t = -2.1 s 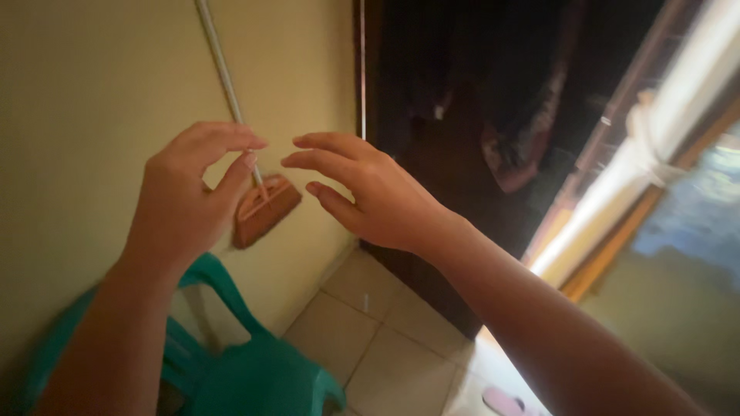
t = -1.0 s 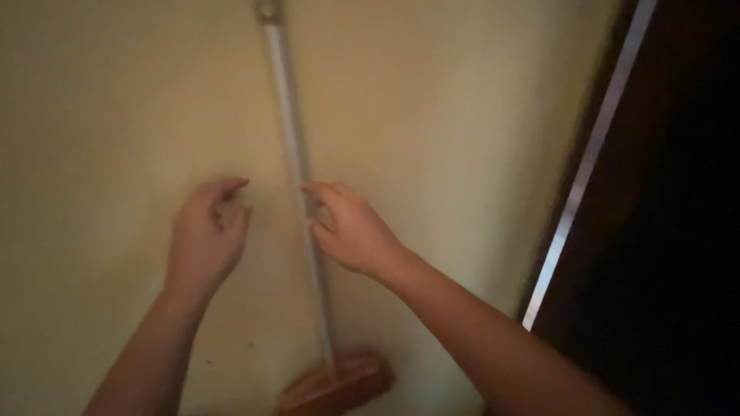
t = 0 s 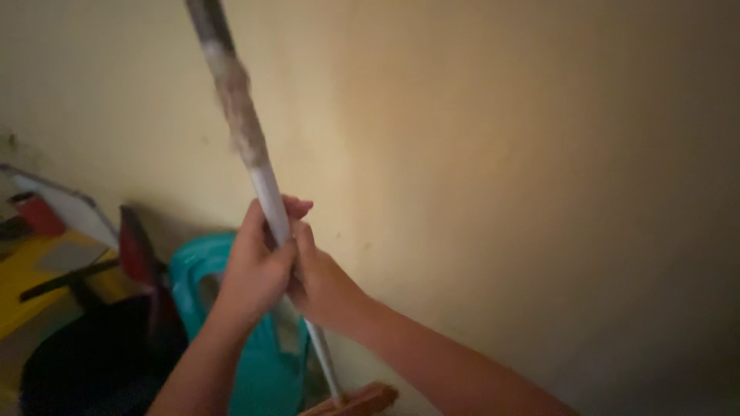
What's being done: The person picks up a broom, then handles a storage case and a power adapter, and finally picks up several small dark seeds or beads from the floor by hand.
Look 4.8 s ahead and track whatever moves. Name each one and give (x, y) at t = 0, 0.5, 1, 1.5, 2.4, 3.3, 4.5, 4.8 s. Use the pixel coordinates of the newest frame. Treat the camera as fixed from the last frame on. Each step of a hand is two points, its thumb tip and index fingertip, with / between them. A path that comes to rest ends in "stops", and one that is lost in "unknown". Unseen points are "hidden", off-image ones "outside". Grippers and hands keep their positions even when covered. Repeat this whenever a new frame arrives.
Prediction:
broom with orange head and blue-tipped handle: (275, 220) (251, 291) (278, 329) (343, 341) (243, 385) outside outside outside
left hand: (295, 235)/(295, 204) (245, 260)/(243, 262) (264, 303)/(251, 327) (340, 329)/(323, 339) (212, 363)/(204, 386) outside outside outside
right hand: (278, 275)/(285, 216) (272, 330)/(274, 315) (281, 347)/(278, 349) (342, 361)/(339, 359) outside outside outside outside

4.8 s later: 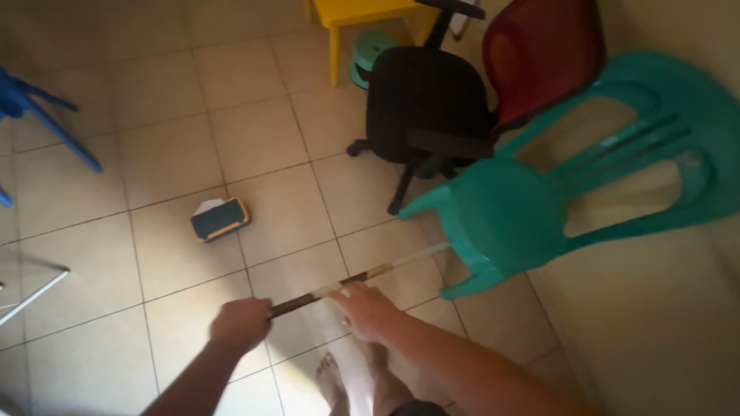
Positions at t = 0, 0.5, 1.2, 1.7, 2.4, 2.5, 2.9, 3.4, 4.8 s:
broom with orange head and blue-tipped handle: (364, 276) (347, 276) (330, 290) (267, 248) (233, 111) (234, 111) (233, 80) (182, 83) (204, 135)
teal tissue case with orange rim: (220, 220) (220, 220) (220, 220) (220, 220) (220, 220) (220, 220) (220, 220) (220, 220) (207, 189)
left hand: (267, 321)/(268, 316) (289, 295)/(276, 297) (277, 323)/(290, 314) (226, 245)/(215, 255) (121, 27)/(144, 71) (124, 2)/(137, 48) outside outside (191, 177)/(185, 166)
right hand: (346, 323)/(333, 293) (351, 303)/(344, 275) (335, 281)/(338, 282) (269, 234)/(266, 232) (250, 138)/(241, 135) (251, 142)/(249, 142) (244, 124)/(255, 133) (214, 126)/(217, 119) (199, 135)/(202, 135)

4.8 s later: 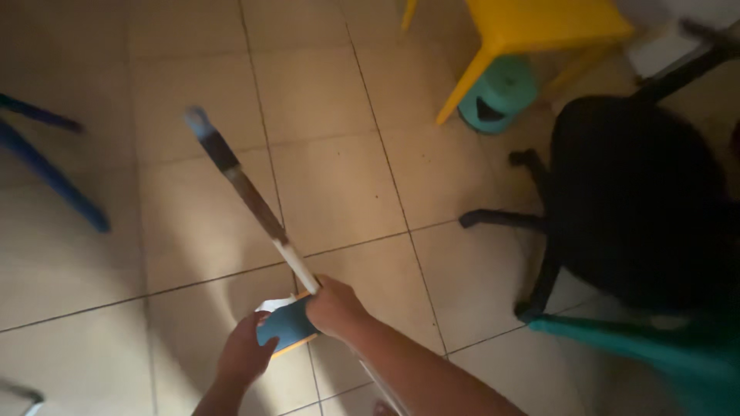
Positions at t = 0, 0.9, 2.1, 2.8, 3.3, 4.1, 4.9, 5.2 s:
broom with orange head and blue-tipped handle: (317, 289) (307, 294) outside outside outside outside outside hidden
left hand: (277, 338)/(266, 313) (299, 352)/(290, 294) unknown
right hand: (312, 295)/(312, 285) (297, 306)/(296, 306) outside outside outside outside outside outside

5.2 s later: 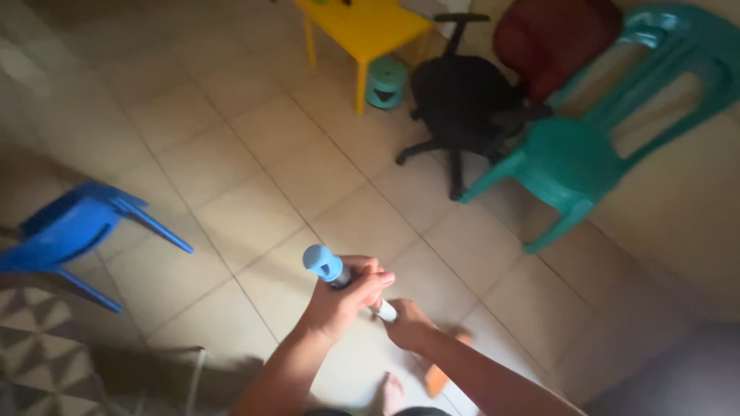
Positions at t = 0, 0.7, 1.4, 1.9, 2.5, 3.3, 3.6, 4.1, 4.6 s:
broom with orange head and blue-tipped handle: (388, 312) (429, 277) (462, 259) (542, 365) outside outside (415, 371) (393, 346) (390, 347)
left hand: (385, 274)/(357, 293) (428, 240)/(407, 252) (498, 229)/(502, 258) (598, 331)/(620, 377) outside outside (467, 393)/outside (445, 356)/(452, 397) (450, 369)/(457, 406)
right hand: (383, 320)/(375, 320) (416, 290)/(404, 292) (423, 273)/(428, 274) (498, 391)/(484, 394) (443, 412)/(447, 404) outside (389, 374)/(387, 364) (371, 351)/(365, 344) (372, 353)/(358, 342)

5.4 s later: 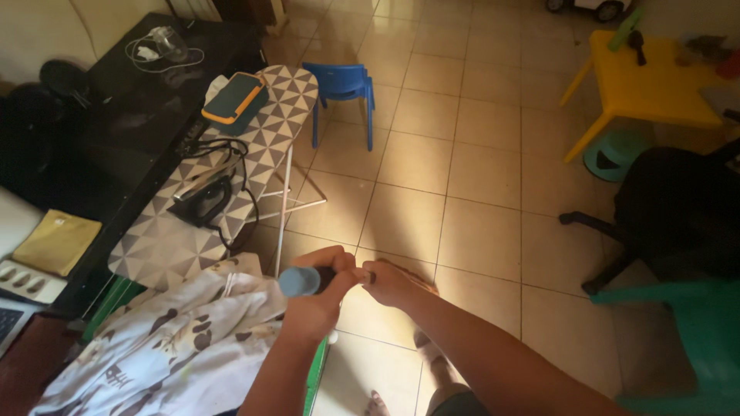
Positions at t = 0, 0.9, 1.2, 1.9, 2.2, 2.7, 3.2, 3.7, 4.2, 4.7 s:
broom with orange head and blue-tipped handle: (365, 277) (415, 252) (411, 251) (361, 205) (298, 170) (352, 160) (417, 158) (482, 140) (537, 145) (546, 140)
left hand: (364, 274)/(336, 288) (436, 229)/(421, 243) (430, 216)/(415, 236) (351, 179)/(344, 186) (287, 115)/(275, 118) (342, 127)/(329, 127) (409, 125)/(401, 126) (505, 37)/(494, 43) (590, 105)/(564, 109) (571, 56)/(566, 61)
right hand: (358, 275)/(369, 283) (390, 262)/(386, 262) (385, 264)/(388, 267) (359, 223)/(350, 217) (304, 195)/(300, 195) (349, 186)/(345, 183) (417, 181)/(417, 180) (450, 168)/(456, 177) (504, 156)/(502, 143) (516, 171)/(518, 173)

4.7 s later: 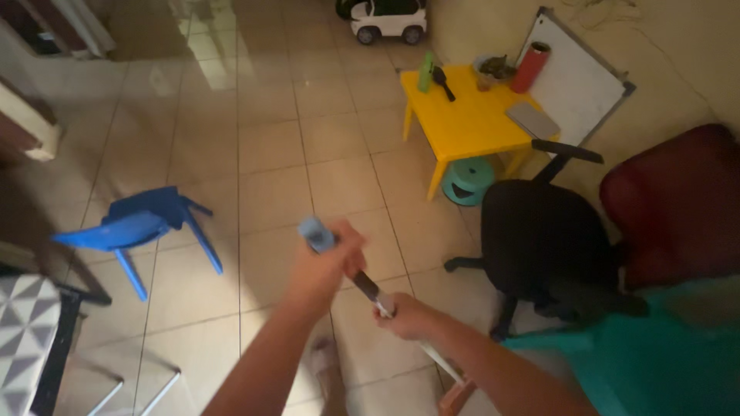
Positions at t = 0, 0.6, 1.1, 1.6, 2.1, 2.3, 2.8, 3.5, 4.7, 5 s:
broom with orange head and blue-tipped handle: (385, 307) (323, 183) (345, 156) (388, 147) (385, 116) (374, 107) (352, 136) (280, 144) outside outside
left hand: (358, 232)/(353, 243) (317, 144)/(311, 140) (362, 106)/(346, 107) (359, 83)/(362, 95) (390, 52)/(386, 59) (363, 34)/(364, 42) (342, 79)/(342, 90) (212, 68)/(215, 83) outside outside
right hand: (374, 322)/(378, 320) (322, 198)/(326, 194) (336, 169)/(339, 171) (383, 176)/(378, 177) (366, 146)/(362, 143) (361, 140)/(349, 131) (349, 175)/(340, 173) (281, 174)/(279, 177) (20, 398)/outside outside

